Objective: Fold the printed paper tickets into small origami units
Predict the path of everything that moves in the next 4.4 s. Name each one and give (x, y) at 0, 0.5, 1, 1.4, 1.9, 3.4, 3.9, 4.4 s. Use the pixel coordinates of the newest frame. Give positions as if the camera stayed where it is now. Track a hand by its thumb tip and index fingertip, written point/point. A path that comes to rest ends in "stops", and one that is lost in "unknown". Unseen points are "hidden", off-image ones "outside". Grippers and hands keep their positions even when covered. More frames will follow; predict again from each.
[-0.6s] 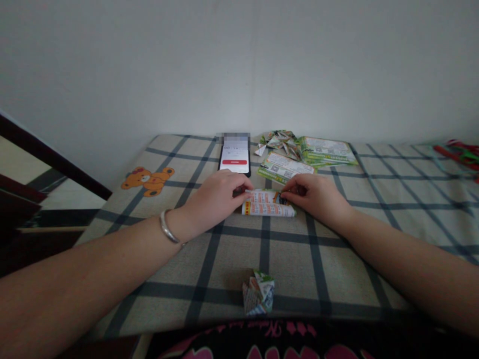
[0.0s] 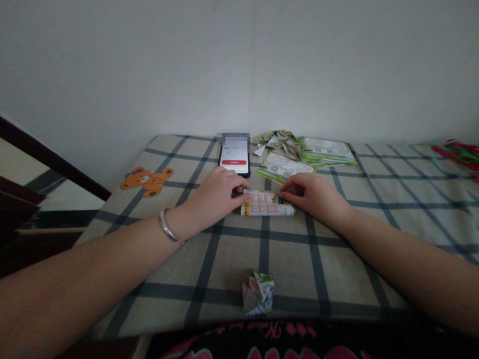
left hand: (251, 196)/(249, 192) (252, 199)/(252, 200) (253, 204)/(250, 202) (252, 210)/(247, 203) (254, 210)/(253, 203) (255, 218)/(262, 221) (249, 217)/(254, 222) (244, 214)/(246, 224)
right hand: (282, 195)/(282, 197) (282, 195)/(279, 197) (278, 206)/(279, 199) (276, 207)/(275, 202) (277, 211)/(270, 213) (281, 223)/(277, 227) (291, 225)/(290, 231) (298, 224)/(296, 232)

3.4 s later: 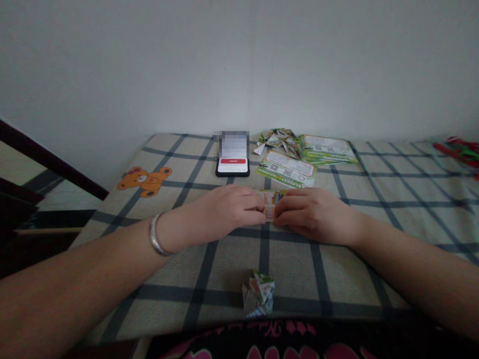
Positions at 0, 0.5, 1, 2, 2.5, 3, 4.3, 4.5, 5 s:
left hand: (254, 219)/(261, 222) (249, 217)/(253, 223) (243, 215)/(246, 225) (236, 208)/(245, 218) (246, 218)/(250, 214) (255, 218)/(255, 211) (250, 201)/(258, 199) (255, 204)/(263, 199) (253, 204)/(261, 194)
right hand: (282, 224)/(277, 228) (292, 225)/(291, 232) (299, 225)/(297, 233) (305, 220)/(297, 227) (292, 224)/(281, 217) (288, 218)/(283, 215) (283, 226)/(269, 223) (278, 226)/(266, 223) (287, 208)/(278, 202)

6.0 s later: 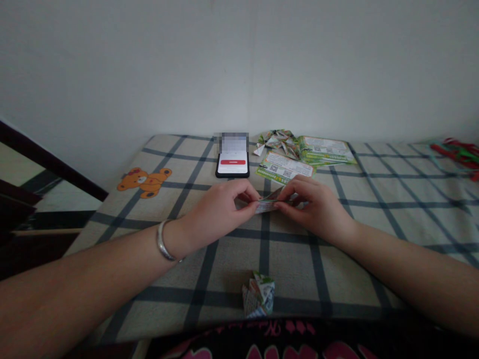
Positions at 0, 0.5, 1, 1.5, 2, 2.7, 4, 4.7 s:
printed paper ticket with red and yellow markings: (267, 202) (268, 203) (268, 204) (267, 208) (267, 207) (267, 205) (266, 210) (265, 213)
right hand: (277, 206)/(280, 205) (274, 202)/(278, 191) (275, 203)/(280, 201) (274, 205)/(279, 202) (273, 207)/(275, 201) (276, 203)/(280, 197) (272, 207)/(275, 205) (274, 213)/(266, 218)

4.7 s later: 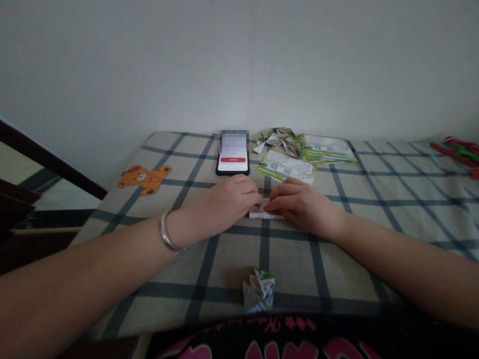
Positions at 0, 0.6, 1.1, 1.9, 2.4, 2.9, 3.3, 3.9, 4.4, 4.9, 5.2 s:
printed paper ticket with red and yellow markings: (265, 209) (263, 209) (264, 208) (264, 208) (266, 208) (267, 209) (267, 209) (265, 204) (269, 201) (274, 195) (268, 198)
left hand: (257, 205)/(256, 208) (233, 218)/(256, 219) (236, 225)/(258, 228) (238, 223)/(246, 226) (233, 223)/(249, 225) (236, 220)/(246, 227) (240, 219)/(246, 227) (254, 215)/(260, 200) (255, 207)/(269, 195) (260, 209)/(275, 204) (262, 212)/(268, 195)
right hand: (274, 209)/(266, 214) (273, 217)/(268, 217) (274, 216)/(267, 215) (273, 224)/(268, 224) (285, 227)/(281, 227) (296, 225)/(289, 230) (296, 222)/(288, 227) (279, 213)/(272, 191) (284, 197)/(279, 190) (290, 196)/(285, 194) (287, 209)/(279, 201)

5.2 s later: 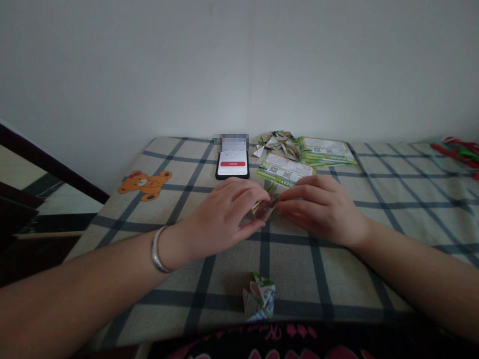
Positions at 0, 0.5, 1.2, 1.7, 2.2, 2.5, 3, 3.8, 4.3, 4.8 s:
printed paper ticket with red and yellow markings: (266, 205) (266, 208) (268, 213) (267, 216) (271, 215) (270, 215) (269, 210) stops
left hand: (261, 219)/(267, 203) (256, 215)/(261, 206) (256, 218)/(264, 220) (257, 227)/(270, 228) (256, 232)/(271, 231) (253, 233)/(270, 233) (253, 227)/(268, 227) (251, 224)/(264, 230) (252, 226)/(264, 229) (254, 228)/(272, 224)
right hand: (286, 216)/(278, 209) (281, 232)/(272, 233) (290, 224)/(277, 227) (288, 222)/(278, 228) (284, 216)/(274, 217) (281, 214)/(273, 212) (279, 209)/(278, 209) (281, 207)/(279, 205) (275, 208)/(271, 211) (277, 209)/(273, 210)

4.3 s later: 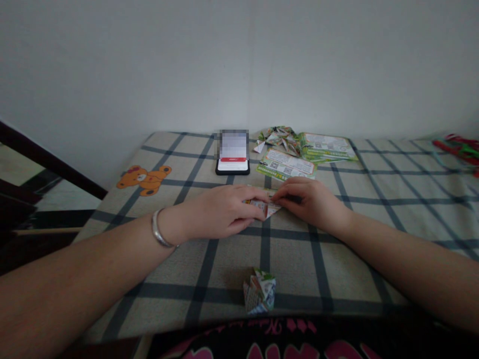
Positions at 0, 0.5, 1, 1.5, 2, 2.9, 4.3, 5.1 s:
right hand: (277, 201)/(273, 204) (278, 202)/(274, 203) (281, 209)/(275, 207) (280, 208)/(274, 207) (281, 209)/(274, 206) (282, 218)/(272, 215) (290, 205)/(288, 212) (297, 198)/(289, 194)

